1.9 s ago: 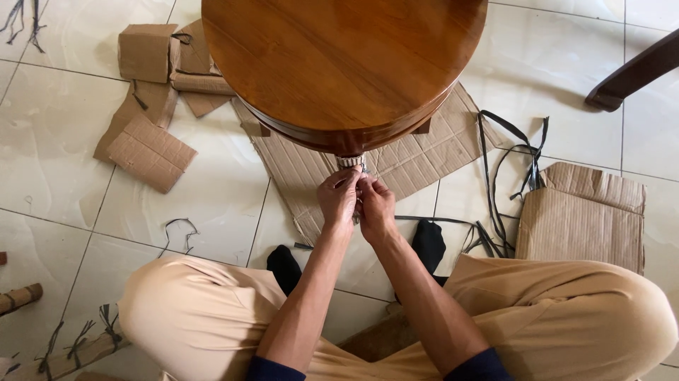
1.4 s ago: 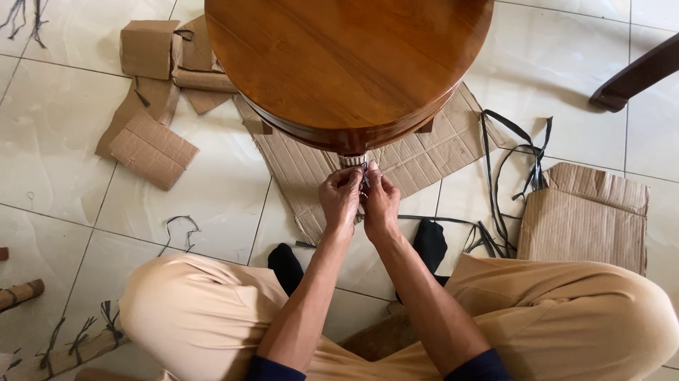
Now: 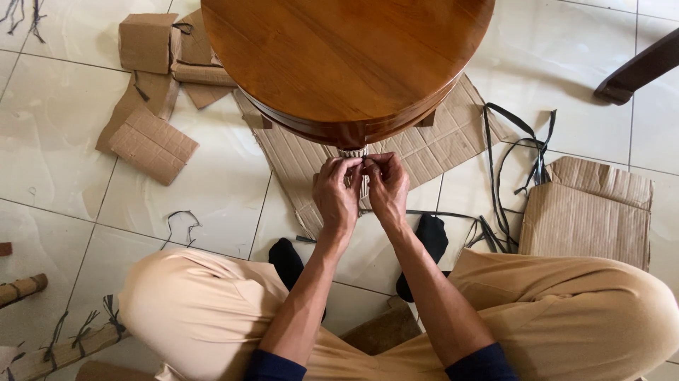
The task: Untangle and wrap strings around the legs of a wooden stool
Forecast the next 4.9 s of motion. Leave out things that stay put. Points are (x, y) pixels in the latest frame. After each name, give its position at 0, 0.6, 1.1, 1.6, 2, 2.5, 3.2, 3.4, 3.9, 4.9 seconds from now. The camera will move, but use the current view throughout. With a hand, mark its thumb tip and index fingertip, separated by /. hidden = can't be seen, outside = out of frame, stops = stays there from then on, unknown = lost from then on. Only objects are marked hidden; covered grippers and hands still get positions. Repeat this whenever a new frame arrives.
short black string: (364, 159) (361, 161) (365, 163) (380, 155) stops
thin black string with frayed end: hidden hidden hidden hidden hidden hidden (154, 294) (105, 291) (322, 181) (409, 181)
left hand: (362, 165)/(361, 160) (353, 168)/(352, 166) (350, 168)/(346, 164) (225, 239)/(217, 225) (193, 276)/(190, 252) (195, 303)/(191, 297) (153, 298)/(149, 293) (106, 288)/(91, 291) (343, 204)/(334, 193) (350, 155)/(352, 154)
right hand: (369, 163)/(369, 160) (376, 154)/(375, 155) (387, 153)/(386, 151) (373, 162)/(378, 161) (231, 231)/(237, 219) (168, 275)/(180, 260) (189, 252)/(200, 244) (215, 246)/(214, 238) (344, 186)/(329, 188) (399, 152)/(387, 144)

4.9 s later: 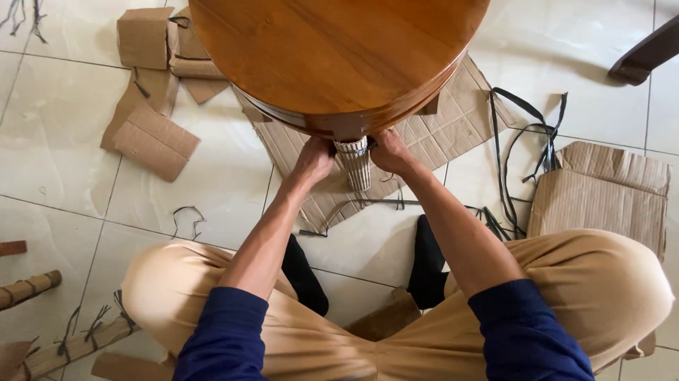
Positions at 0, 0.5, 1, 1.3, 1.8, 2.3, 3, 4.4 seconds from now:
thin black string with frayed end: (388, 178) (390, 177) (391, 180) (388, 182) (390, 181) (388, 182) (372, 155) (340, 199)
left hand: (330, 152)/(333, 150) (334, 137)/(343, 143) (330, 148)/(336, 141) (337, 144)/(340, 137) (333, 151)/(334, 144) (336, 145)/(336, 138) (315, 139)/(312, 135) (334, 200)/(335, 202)
right hand: (374, 149)/(363, 141) (376, 141)/(369, 142) (377, 142)/(372, 142) (375, 143)/(371, 142) (375, 143)/(372, 140) (375, 143)/(374, 140) (369, 151)/(371, 152) (346, 183)/(343, 178)

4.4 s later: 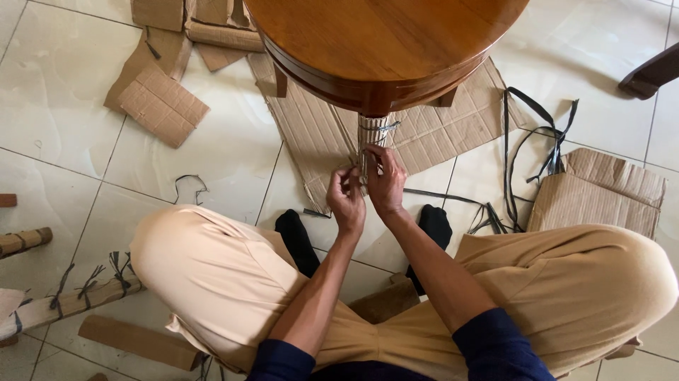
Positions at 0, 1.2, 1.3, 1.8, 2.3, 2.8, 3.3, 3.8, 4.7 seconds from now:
thin black string with frayed end: (362, 169) (365, 157) (365, 157) (371, 167) (380, 145) (381, 147) (376, 146) (368, 141) (364, 140)
left hand: (356, 170)/(356, 173) (355, 155)/(359, 150) (358, 149)/(355, 151) (363, 146)/(356, 164) (346, 136)/(350, 139) (351, 141)/(348, 158) (338, 136)/(342, 145) (293, 125)/(300, 136) (359, 147)/(360, 144)
right hand: (369, 154)/(367, 149) (364, 159)/(364, 154) (367, 159)/(368, 154) (364, 159)/(365, 158) (400, 149)/(389, 151) (408, 148)/(392, 147) (419, 148)/(403, 147) (427, 141)/(414, 142) (375, 143)/(375, 149)

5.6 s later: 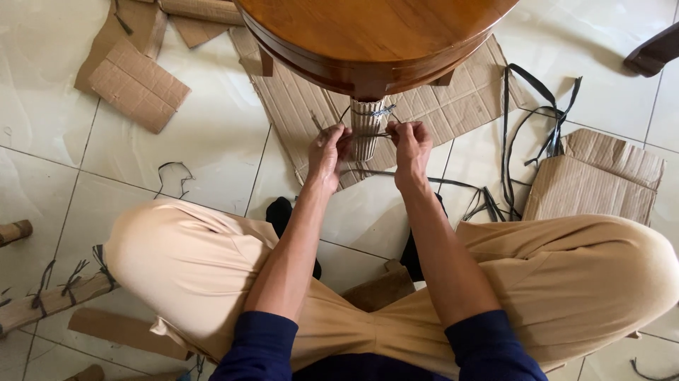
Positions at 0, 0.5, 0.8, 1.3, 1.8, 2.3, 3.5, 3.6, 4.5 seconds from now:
thin black string with frayed end: (367, 135) (359, 158) (361, 149) (352, 160) (356, 157) (354, 144) (365, 152) (365, 151) (376, 133)
left hand: (343, 127)/(342, 129) (355, 131)/(351, 133) (360, 135)/(356, 133) (363, 129)/(359, 132) (354, 132)/(353, 134) (355, 134)/(353, 135) (334, 91)/(336, 90) (329, 95)/(332, 93) (371, 131)/(365, 135)
right hand: (399, 122)/(400, 125) (383, 150)/(380, 150) (369, 162)/(363, 162) (339, 181)/(334, 180) (411, 133)/(404, 134) (363, 140)/(358, 147) (380, 119)/(377, 119) (385, 112)/(382, 114) (388, 128)/(381, 134)

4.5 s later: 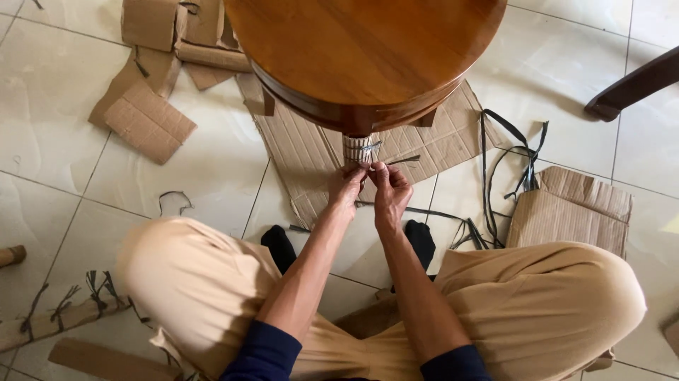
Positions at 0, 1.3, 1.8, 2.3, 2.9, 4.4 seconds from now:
thin black string with frayed end: (371, 166) (358, 151) (356, 175) (360, 178) (359, 175) (357, 166)
left hand: (367, 164)/(361, 168) (317, 166)/(318, 164) (356, 182)/(358, 184) (357, 183)/(360, 181) (355, 185)/(356, 183) (355, 175)/(359, 168)
right hand: (382, 162)/(376, 167) (395, 170)/(394, 171) (357, 192)/(352, 188) (370, 175)/(368, 169) (363, 171)/(361, 168) (364, 174)/(363, 174)

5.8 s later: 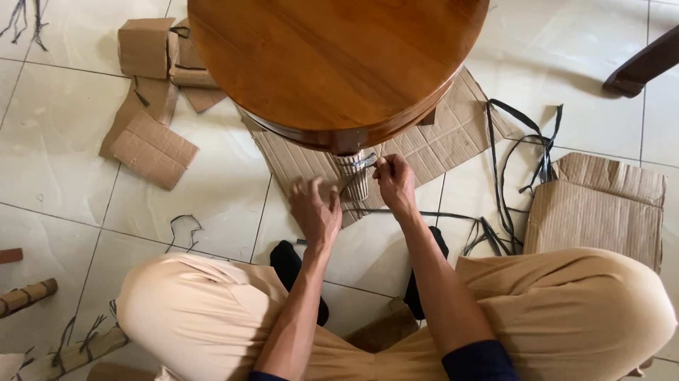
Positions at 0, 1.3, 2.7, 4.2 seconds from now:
left hand: (335, 187)/(327, 181) (361, 177)/(358, 177) (356, 180)/(356, 184) (351, 175)/(354, 176)
right hand: (382, 160)/(377, 166) (365, 187)/(361, 196) (362, 184)/(363, 182) (361, 176)/(357, 173)

